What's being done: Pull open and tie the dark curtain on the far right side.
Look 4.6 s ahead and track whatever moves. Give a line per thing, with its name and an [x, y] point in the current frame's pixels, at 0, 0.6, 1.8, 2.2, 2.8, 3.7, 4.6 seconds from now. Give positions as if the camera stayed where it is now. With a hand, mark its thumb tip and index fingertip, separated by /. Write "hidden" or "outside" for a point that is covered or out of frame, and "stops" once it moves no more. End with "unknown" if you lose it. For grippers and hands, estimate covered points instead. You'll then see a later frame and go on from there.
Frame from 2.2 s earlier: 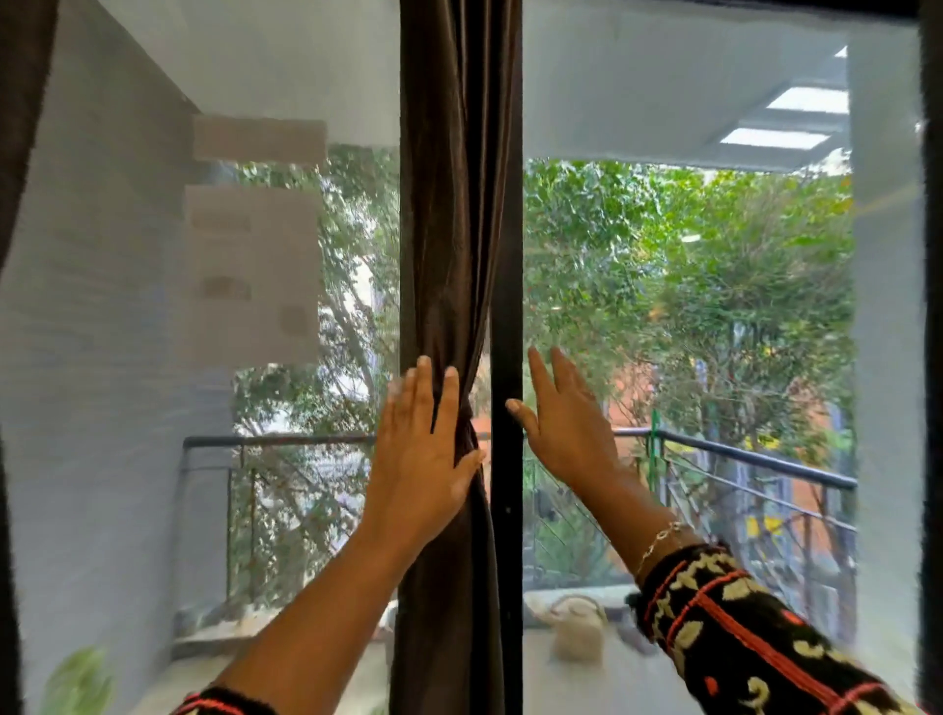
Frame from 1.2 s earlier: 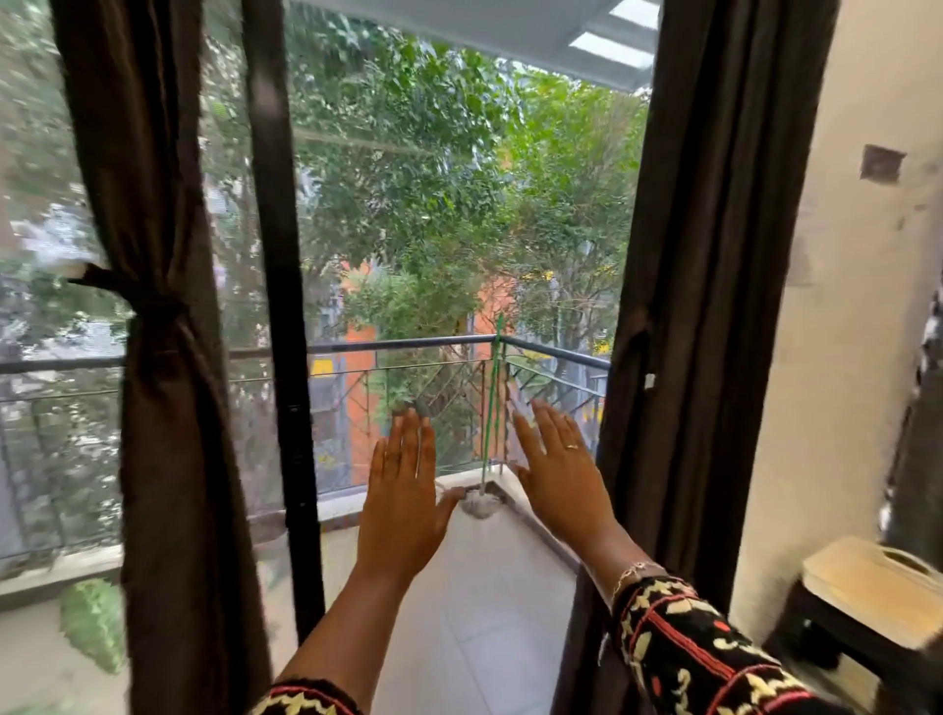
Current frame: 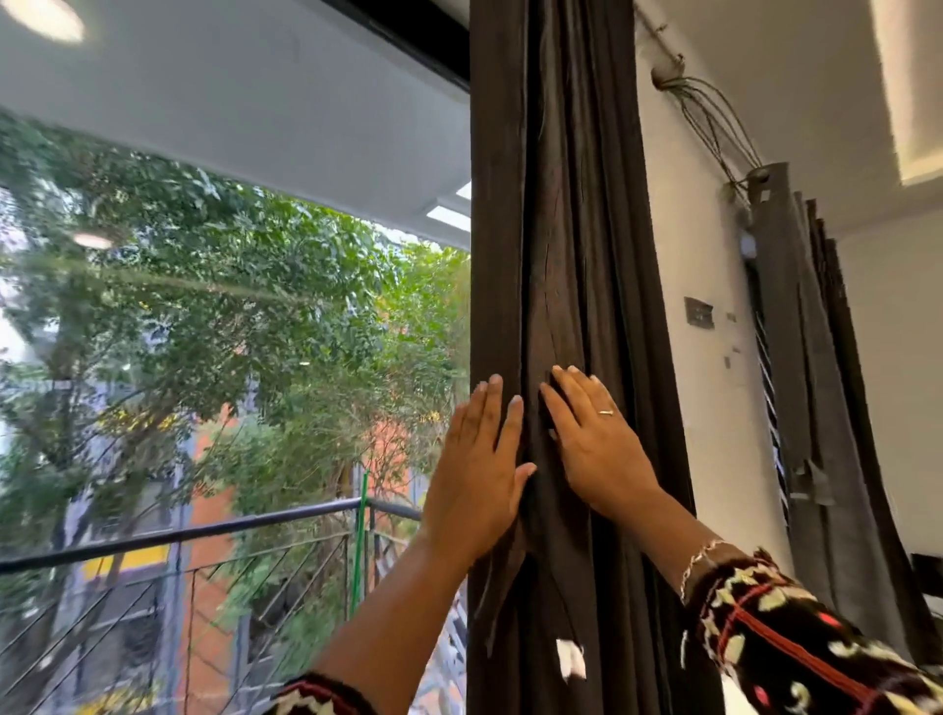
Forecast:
dark brown curtain: [533, 398] [505, 273] hidden hidden outside outside outside
left hand: [529, 457]/[516, 392] [448, 236]/[451, 175] unknown
right hand: [558, 431]/[555, 382] [536, 231]/[544, 189] outside outside outside outside outside

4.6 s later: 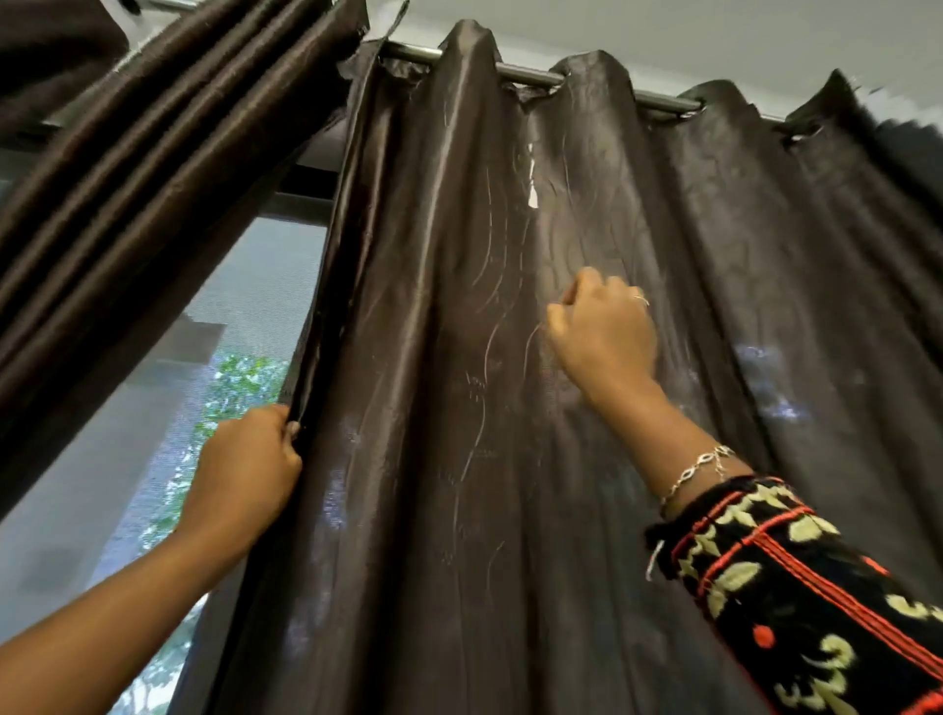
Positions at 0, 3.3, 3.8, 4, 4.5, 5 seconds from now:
dark brown curtain: [530, 413] [510, 420] [358, 404] [233, 391] [289, 379] [563, 394]
left hand: [286, 424]/[287, 440] [250, 435]/[247, 444] [217, 428]/[222, 431] unknown
right hand: [563, 299]/[590, 292] [762, 403]/[774, 431] [427, 328]/[423, 334] [259, 309]/[257, 316] [354, 395]/[356, 371] [604, 497]/[612, 522]

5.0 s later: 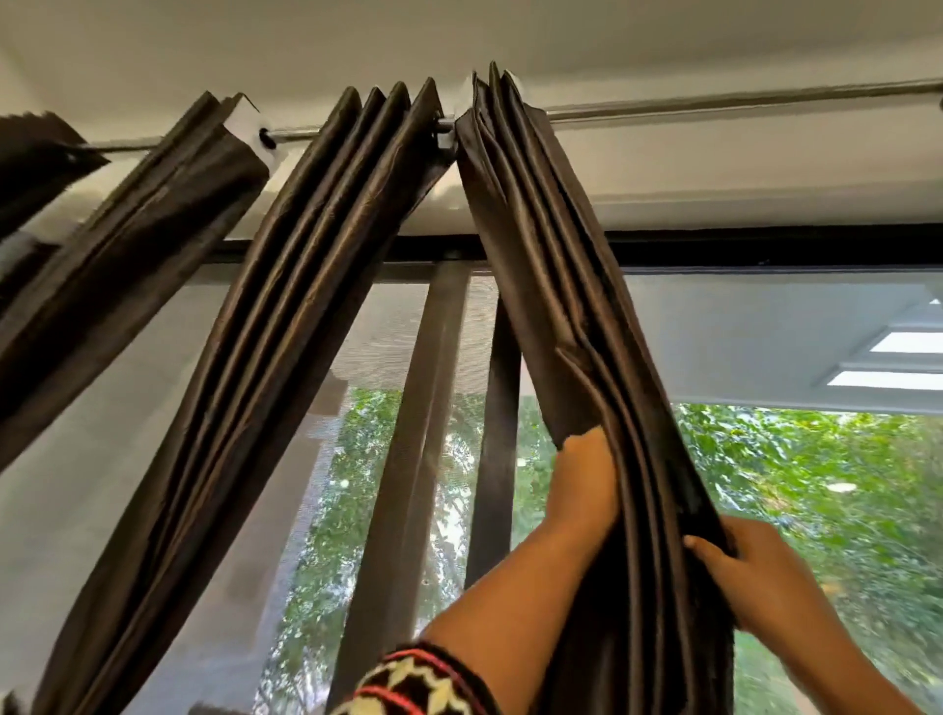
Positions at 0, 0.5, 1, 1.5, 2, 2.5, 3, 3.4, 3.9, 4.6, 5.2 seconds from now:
dark brown curtain: [634, 442] [768, 448] [722, 620] outside outside outside outside outside outside outside outside
left hand: [630, 443]/[640, 458] [737, 533]/[749, 462] outside outside outside outside outside outside outside outside outside
right hand: [687, 544]/[693, 572] [865, 645]/[855, 652] outside outside outside outside outside outside outside outside outside

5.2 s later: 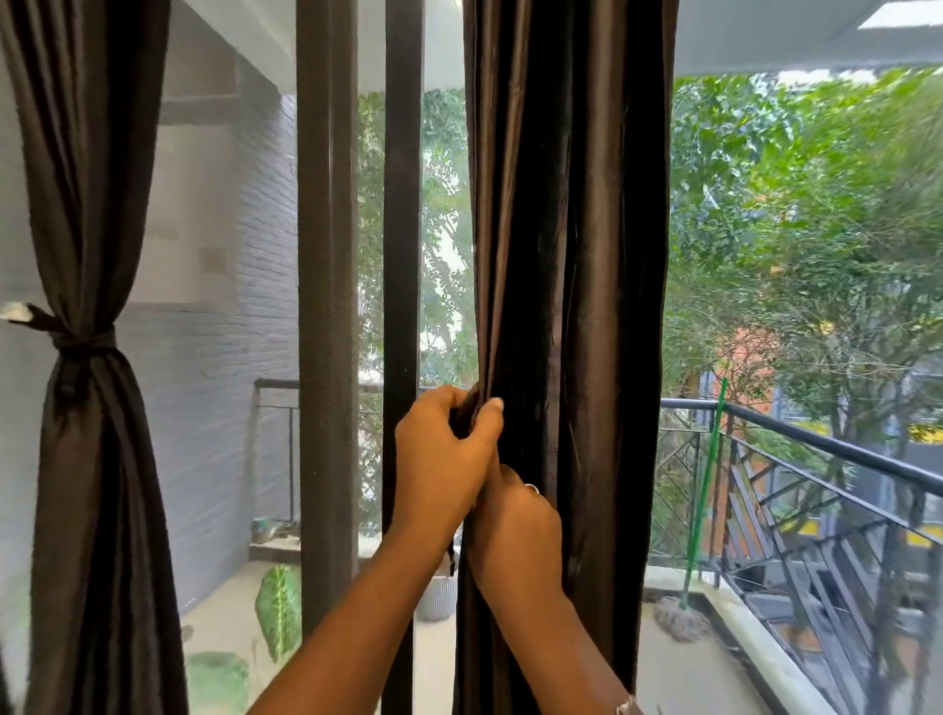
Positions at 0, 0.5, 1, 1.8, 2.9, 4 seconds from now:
dark brown curtain: [567, 369] [540, 396] [517, 384] [522, 378] [511, 365] [491, 356]
left hand: [491, 400]/[480, 418] [480, 397]/[473, 422] [469, 397]/[466, 408] [465, 394]/[460, 418] [475, 396]/[461, 383] [506, 391]/[497, 419]
right hand: [475, 481]/[476, 420] [560, 455]/[585, 419] [524, 471]/[535, 421] [518, 462]/[575, 422] [540, 431]/[549, 402] [463, 496]/[485, 421]

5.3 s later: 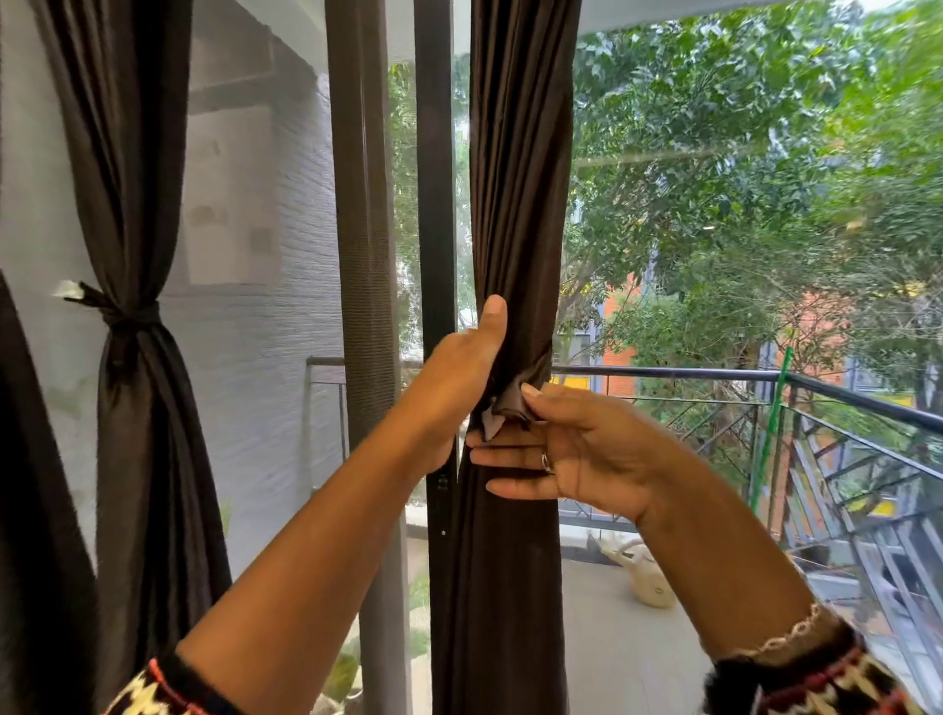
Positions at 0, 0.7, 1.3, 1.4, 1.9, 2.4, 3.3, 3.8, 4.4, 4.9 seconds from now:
dark brown curtain: [519, 332] [532, 296] [518, 303] [514, 294] [501, 278] [492, 280] [504, 304] [509, 299] [524, 247] [557, 13]
left hand: [511, 301]/[534, 347] [583, 333]/[549, 352] [526, 341]/[529, 344] [520, 339]/[527, 340] [489, 341]/[483, 322] [492, 336]/[498, 333] [464, 347]/[488, 349] [474, 340]/[502, 345] [485, 290]/[479, 272] [599, 69]/outside
right hand: [517, 399]/[495, 412] [523, 388]/[511, 388] [561, 392]/[555, 364] [560, 366]/[543, 341] [518, 321]/[504, 313] [517, 357]/[498, 344] [514, 419]/[507, 409] [530, 382]/[537, 386] [560, 368]/[561, 367] outside

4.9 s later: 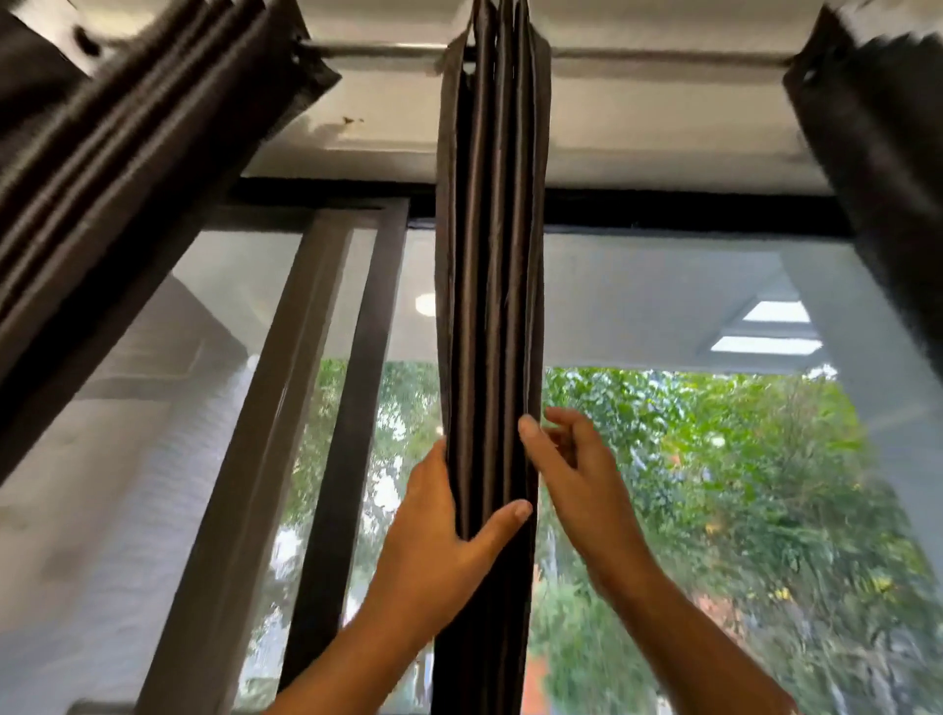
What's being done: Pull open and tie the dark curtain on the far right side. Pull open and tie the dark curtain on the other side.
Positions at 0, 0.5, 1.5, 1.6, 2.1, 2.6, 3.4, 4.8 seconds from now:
dark brown curtain: [491, 427] [494, 350] [436, 375] [438, 386] [432, 565] outside stops
left hand: [536, 489]/[486, 409] [482, 420]/[478, 342] [439, 473]/[403, 386] [439, 498]/[402, 406] outside/[410, 586] outside outside unknown
right hand: [513, 409]/[522, 399] [465, 296]/[454, 227] [451, 307]/[484, 249] [475, 339]/[505, 286] [540, 594]/[563, 510] outside outside outside/[931, 379]

